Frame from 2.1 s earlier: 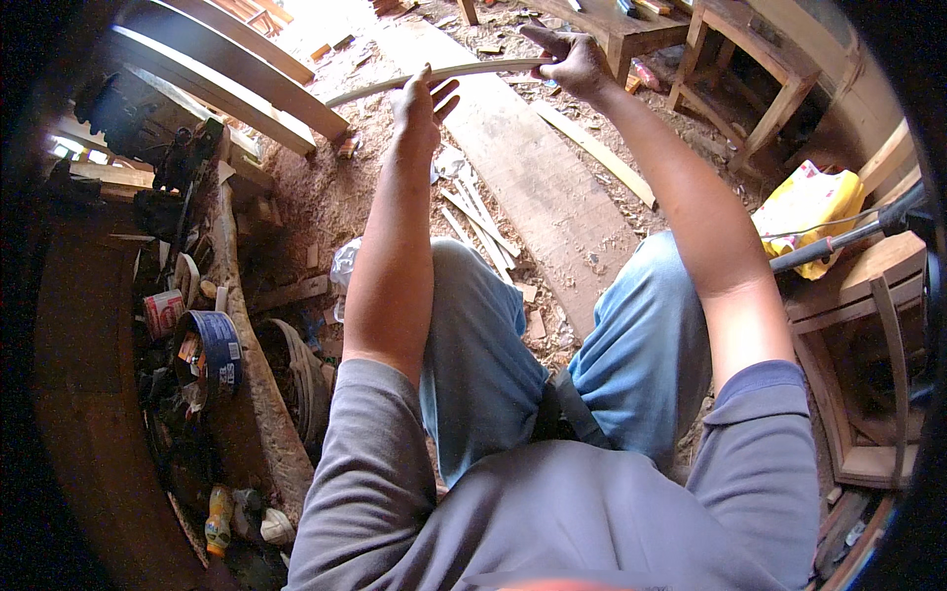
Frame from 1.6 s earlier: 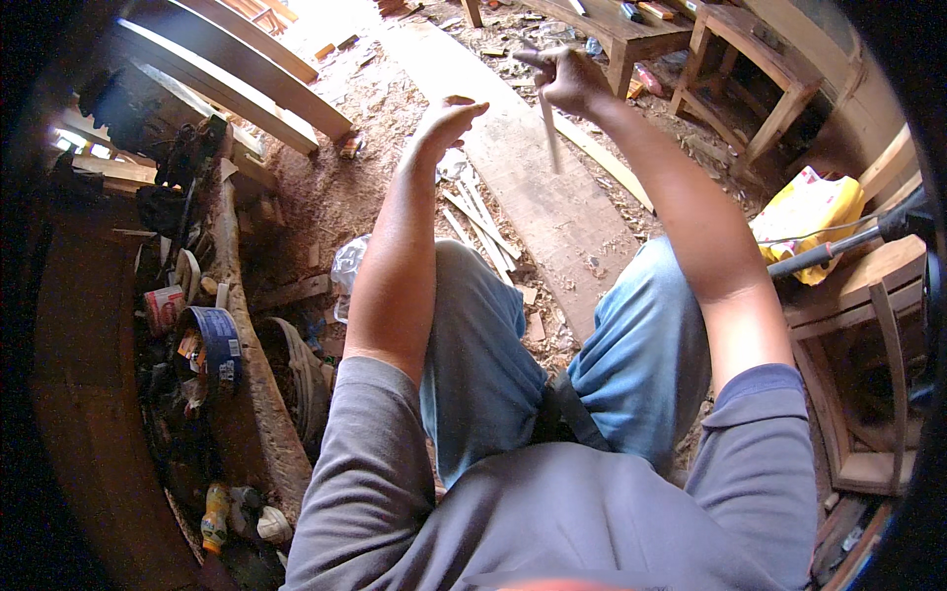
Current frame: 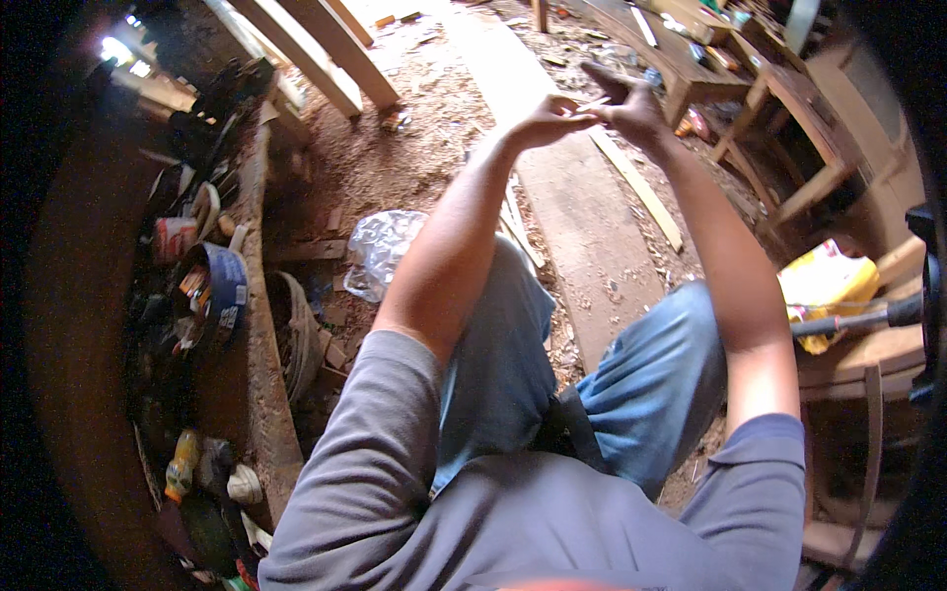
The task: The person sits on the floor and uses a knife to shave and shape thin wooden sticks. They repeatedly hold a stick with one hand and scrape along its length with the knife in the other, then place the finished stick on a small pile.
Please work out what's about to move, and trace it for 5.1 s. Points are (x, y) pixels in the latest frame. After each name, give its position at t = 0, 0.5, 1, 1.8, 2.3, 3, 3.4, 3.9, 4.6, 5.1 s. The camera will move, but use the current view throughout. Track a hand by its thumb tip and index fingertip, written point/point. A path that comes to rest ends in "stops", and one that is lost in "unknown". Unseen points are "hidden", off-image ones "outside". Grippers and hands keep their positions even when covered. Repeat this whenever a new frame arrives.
thin pale wooden stick: (580, 117) (581, 94) (464, 170) (475, 161) (474, 159) (477, 152) stops
left hand: (600, 122)/(587, 119) (588, 96)/(576, 123) (584, 91)/(572, 121) (584, 97)/(570, 118) (588, 97)/(564, 119) stops
right hand: (591, 110)/(583, 67) (601, 87)/(588, 76) (603, 86)/(592, 77) (608, 83)/(599, 81) stops

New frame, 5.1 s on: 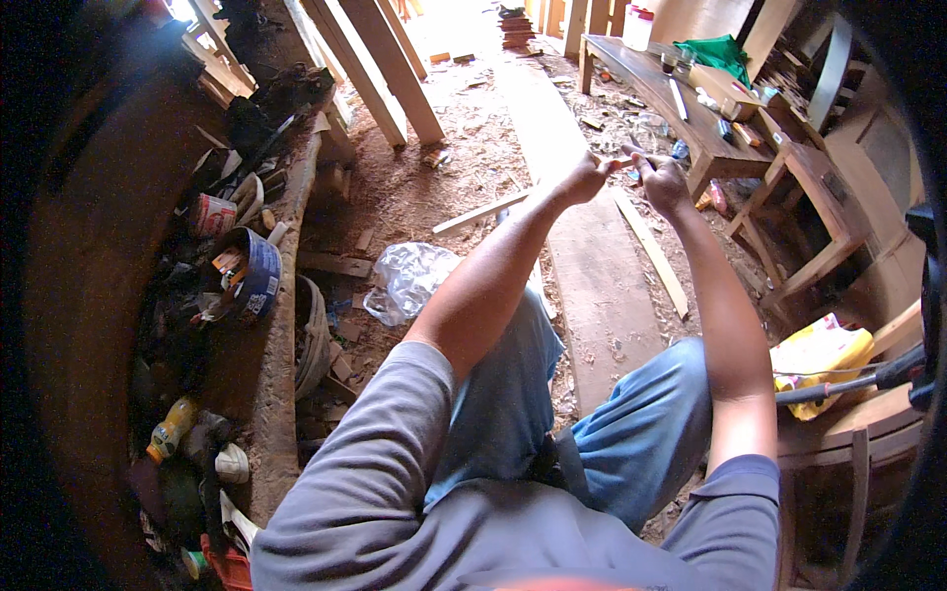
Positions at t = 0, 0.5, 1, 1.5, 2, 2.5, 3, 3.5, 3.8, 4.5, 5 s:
thin pale wooden stick: (511, 199) (504, 197) (505, 197) (503, 194) (494, 203) (570, 110) (568, 87) (550, 163) (583, 175) (558, 204) (599, 158)
small dark knife: (638, 154) (634, 150) (634, 149) (633, 151) (636, 143) (633, 148) (618, 161) (611, 192) (621, 177) (635, 153) (624, 151)
left hand: (620, 163)/(592, 183) (616, 160)/(589, 181) (614, 158)/(587, 179) (612, 154)/(588, 176) (611, 153)/(590, 177) (565, 110)/(571, 144) (556, 90)/(579, 122) (479, 107)/(509, 117) (572, 178)/(552, 161) (610, 190)/(592, 193) (612, 159)/(597, 176)
right hand: (632, 156)/(627, 156) (631, 151)/(623, 145) (631, 149)/(621, 151) (629, 149)/(624, 166) (635, 143)/(629, 155) (633, 150)/(623, 146) (609, 174)/(606, 159) (598, 222)/(593, 199) (621, 199)/(612, 173) (626, 159)/(619, 147) (624, 170)/(610, 150)

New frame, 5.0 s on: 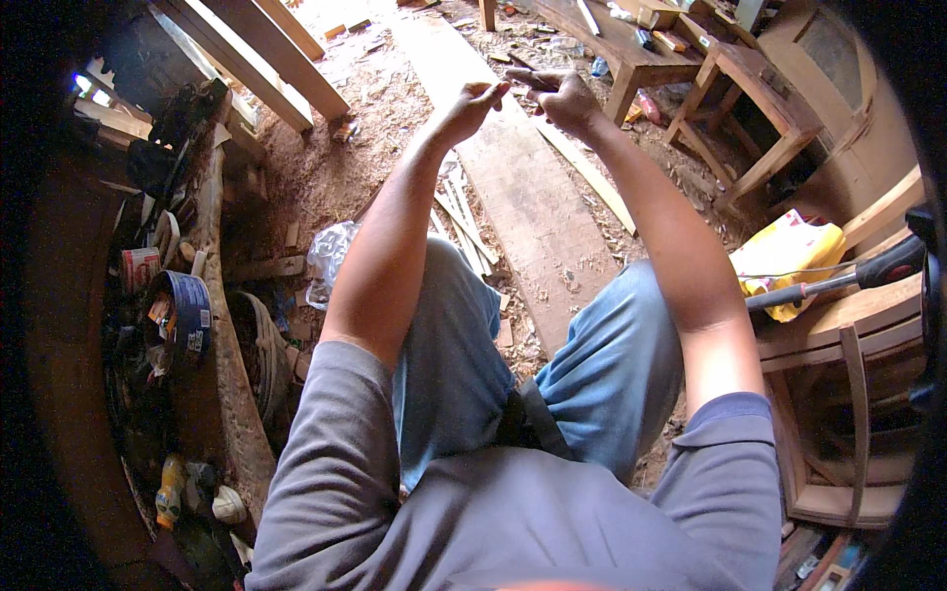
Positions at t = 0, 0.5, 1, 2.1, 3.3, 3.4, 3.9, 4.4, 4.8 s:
thin pale wooden stick: (500, 89) (397, 153) (399, 150) (396, 148) hidden hidden hidden hidden hidden
small dark knife: (527, 75) (524, 80) (526, 81) (529, 84) (602, 137) (605, 135) (599, 139) stops
left hand: (514, 86)/(503, 108) (518, 96)/(493, 95) (519, 97)/(492, 95) (520, 90)/(490, 88) (378, 249)/(354, 249) (406, 298)/(361, 290) (421, 342)/(366, 325) stops
right hand: (530, 95)/(511, 77) (535, 97)/(510, 77) (534, 96)/(513, 80) (529, 97)/(521, 88) (602, 152)/(600, 146) (605, 150)/(604, 143) (599, 153)/(599, 145) stops

